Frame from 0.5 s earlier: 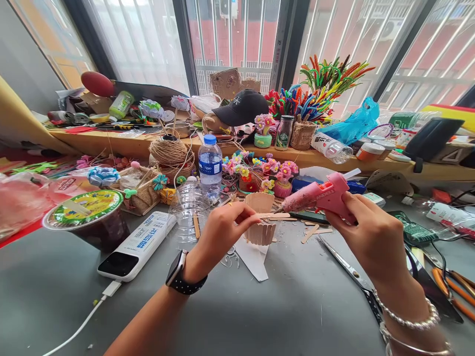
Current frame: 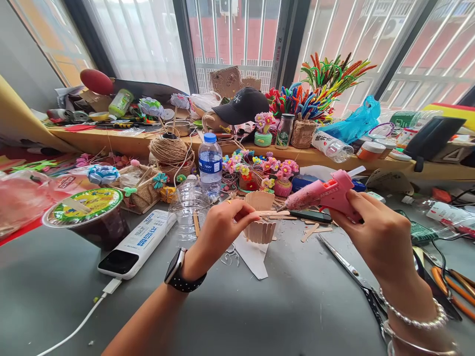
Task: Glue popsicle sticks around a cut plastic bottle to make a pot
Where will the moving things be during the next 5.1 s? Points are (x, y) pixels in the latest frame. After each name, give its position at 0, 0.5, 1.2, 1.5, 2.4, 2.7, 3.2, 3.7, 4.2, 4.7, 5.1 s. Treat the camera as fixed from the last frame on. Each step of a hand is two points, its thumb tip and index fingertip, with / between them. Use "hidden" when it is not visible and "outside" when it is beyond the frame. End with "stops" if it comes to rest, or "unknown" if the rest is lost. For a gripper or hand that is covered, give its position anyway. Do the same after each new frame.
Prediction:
pink hot glue gun: (330, 192) (334, 192) (336, 192) (335, 192) (339, 191) (339, 191) (343, 191) (359, 187) (336, 195) stops
right hand: (334, 207)/(337, 200) (336, 207)/(339, 199) (332, 205)/(342, 204) (335, 206)/(344, 205) (338, 206)/(345, 204) (339, 205)/(344, 203) (345, 204)/(353, 204) (343, 201)/(365, 195) (332, 208)/(344, 199) (331, 209)/(338, 190) (335, 208)/(338, 195)

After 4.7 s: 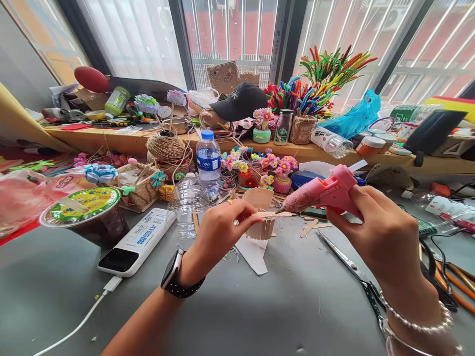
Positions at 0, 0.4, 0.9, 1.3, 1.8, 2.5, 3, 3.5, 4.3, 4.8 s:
right hand: (330, 204)/(337, 186) (334, 204)/(336, 191) (332, 205)/(337, 191) (331, 205)/(335, 196) (332, 204)/(335, 195) (335, 204)/(338, 195) (334, 205)/(337, 196) (338, 205)/(338, 195) (340, 205)/(341, 194) (339, 203)/(343, 187)

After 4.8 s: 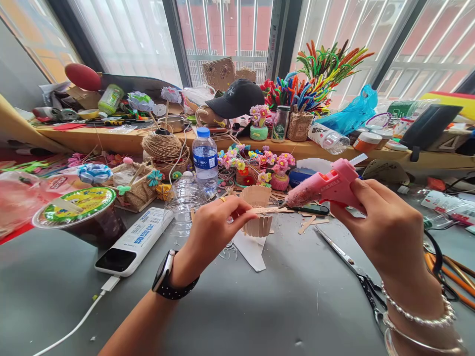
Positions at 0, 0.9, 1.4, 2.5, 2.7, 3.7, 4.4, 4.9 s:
wooden popsicle stick: (269, 210) (270, 208) (270, 205) (278, 214) stops
left hand: (256, 214)/(249, 215) (256, 214)/(250, 213) (255, 212)/(249, 211) (262, 219)/(257, 217) stops
right hand: (335, 198)/(340, 182) (340, 196)/(346, 184) (341, 196)/(346, 185) (329, 201)/(337, 203) (329, 203)/(335, 206) (327, 204)/(332, 203) (330, 204)/(333, 204) (329, 201)/(336, 206)

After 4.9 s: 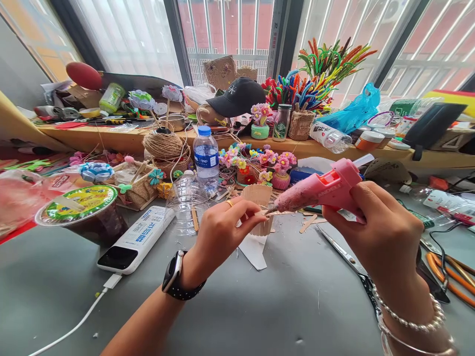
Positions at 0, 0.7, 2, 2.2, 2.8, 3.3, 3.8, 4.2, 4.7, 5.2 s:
pink hot glue gun: (332, 187) (335, 188) (354, 178) (368, 174) (324, 210) (316, 222) (318, 227) (348, 244) stops
wooden popsicle stick: (278, 213) (278, 212) (268, 201) (265, 195) (267, 193) (265, 198) (268, 215) (274, 213) (269, 225) (274, 216)
left hand: (265, 218)/(259, 215) (264, 217)/(259, 215) (254, 209)/(249, 206) (248, 204)/(242, 201) (244, 201)/(240, 199) (249, 203)/(245, 200) (258, 218)/(250, 218) (255, 215)/(255, 217) (267, 227)/(267, 229) (269, 227)/(270, 226)
right hand: (330, 200)/(338, 205) (333, 202)/(343, 206) (342, 193)/(354, 192) (348, 190)/(368, 190) (325, 220)/(338, 226) (318, 231)/(331, 232) (315, 224)/(324, 223) (291, 219)/(292, 216) (282, 224)/(276, 220) (281, 223)/(274, 223)

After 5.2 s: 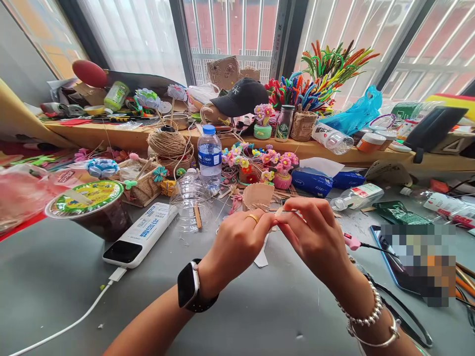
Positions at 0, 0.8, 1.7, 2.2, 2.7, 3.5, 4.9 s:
wooden popsicle stick: (278, 213) (319, 192) (329, 198) (293, 256) (281, 253) stops
cut plastic bottle pot covered with popsicle sticks: (258, 203) (256, 208) (262, 251) (261, 253) stops
left hand: (272, 223)/(273, 222) (270, 213)/(263, 217) (273, 215)/(265, 227) (276, 217)/(266, 229) (277, 217)/(270, 222) (274, 213)/(270, 223) (271, 211)/(267, 227)
right hand: (284, 219)/(277, 218) (326, 194)/(330, 190) (358, 183)/(357, 183) (289, 221)/(300, 228) (283, 220)/(289, 226) (279, 223)/(284, 227) (277, 222)/(285, 228)

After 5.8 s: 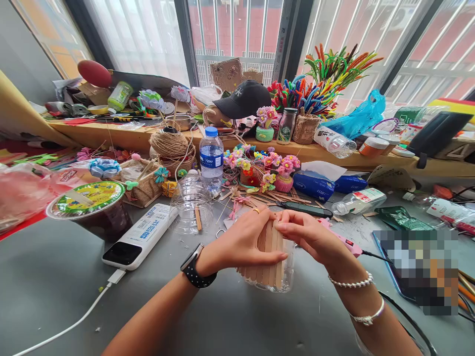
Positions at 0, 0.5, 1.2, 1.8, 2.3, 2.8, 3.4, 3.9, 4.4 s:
left hand: (288, 258)/(279, 233) (288, 257)/(277, 231) (287, 258)/(275, 232) (286, 245)/(270, 235) (284, 239)/(271, 240) stops
right hand: (279, 228)/(287, 232) (287, 252)/(283, 241) (274, 278)/(279, 259) (272, 264)/(278, 258) (273, 265)/(277, 259) (272, 265)/(277, 260) (273, 265)/(277, 259) (270, 281)/(280, 260) (270, 284)/(277, 254)

